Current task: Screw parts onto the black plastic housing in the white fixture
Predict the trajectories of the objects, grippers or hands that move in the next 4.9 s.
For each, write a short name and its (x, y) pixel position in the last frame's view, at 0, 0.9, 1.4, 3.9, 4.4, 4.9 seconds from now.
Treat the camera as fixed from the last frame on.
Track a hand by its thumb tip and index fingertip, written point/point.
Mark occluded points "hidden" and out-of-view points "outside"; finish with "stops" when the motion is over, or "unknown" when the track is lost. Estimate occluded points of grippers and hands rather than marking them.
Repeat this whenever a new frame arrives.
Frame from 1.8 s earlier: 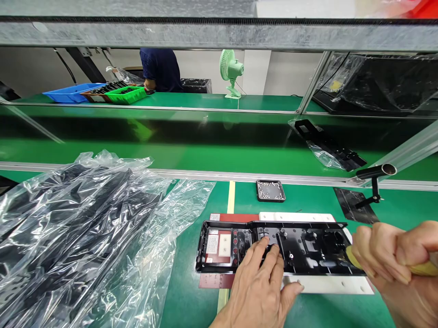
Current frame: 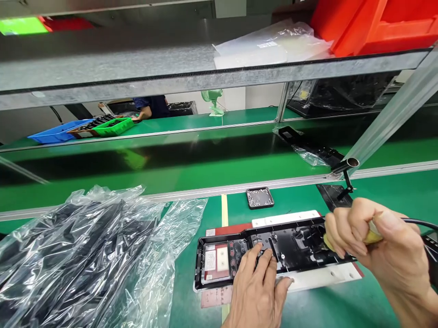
yellow-handled corded tool: (348, 239) (341, 236) (340, 238) hidden (344, 237) (336, 235)
right hand: (370, 207)/(364, 240) (359, 201)/(356, 235) (356, 203)/(355, 239) unknown

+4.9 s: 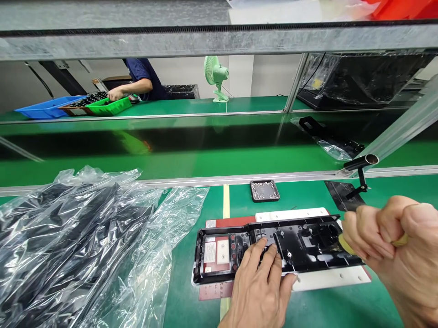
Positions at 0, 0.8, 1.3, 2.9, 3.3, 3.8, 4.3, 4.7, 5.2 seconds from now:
yellow-handled corded tool: (367, 241) (366, 242) (366, 241) hidden (365, 223) (351, 218) (366, 212) (369, 210) (369, 218)
left hand: (293, 275)/(285, 256) (293, 275)/(284, 254) (293, 275)/(284, 254) (293, 275)/(285, 256) (292, 274)/(285, 255) (290, 274)/(284, 255) (284, 272)/(282, 257) (279, 271)/(283, 258) (312, 230)/(311, 222)

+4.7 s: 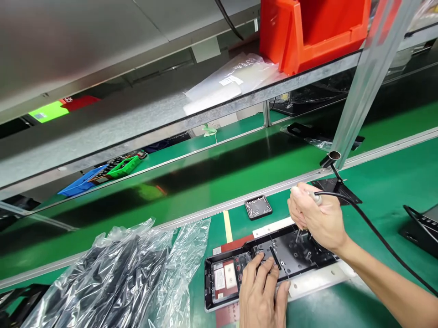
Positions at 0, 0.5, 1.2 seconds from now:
left hand: (279, 281)/(280, 268) (278, 237)/(283, 229) unknown
right hand: (291, 189)/(307, 211) (292, 190)/(296, 214) (284, 192)/(275, 194)

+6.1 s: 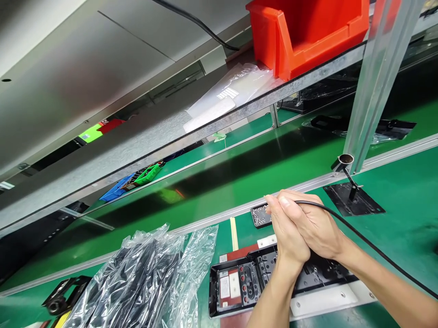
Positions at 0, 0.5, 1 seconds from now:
left hand: (273, 202)/(301, 203) (280, 201)/(293, 190) (292, 202)/(278, 189)

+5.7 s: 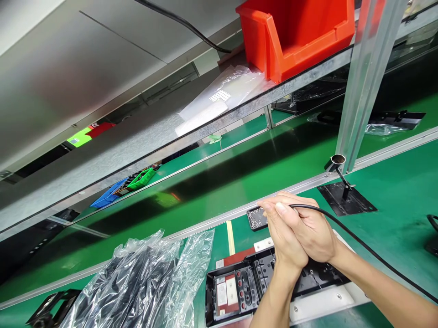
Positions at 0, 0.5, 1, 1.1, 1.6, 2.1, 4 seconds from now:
right hand: (276, 204)/(259, 208) (276, 204)/(257, 204) (273, 204)/(258, 209) (275, 203)/(263, 215) (280, 201)/(269, 219) stops

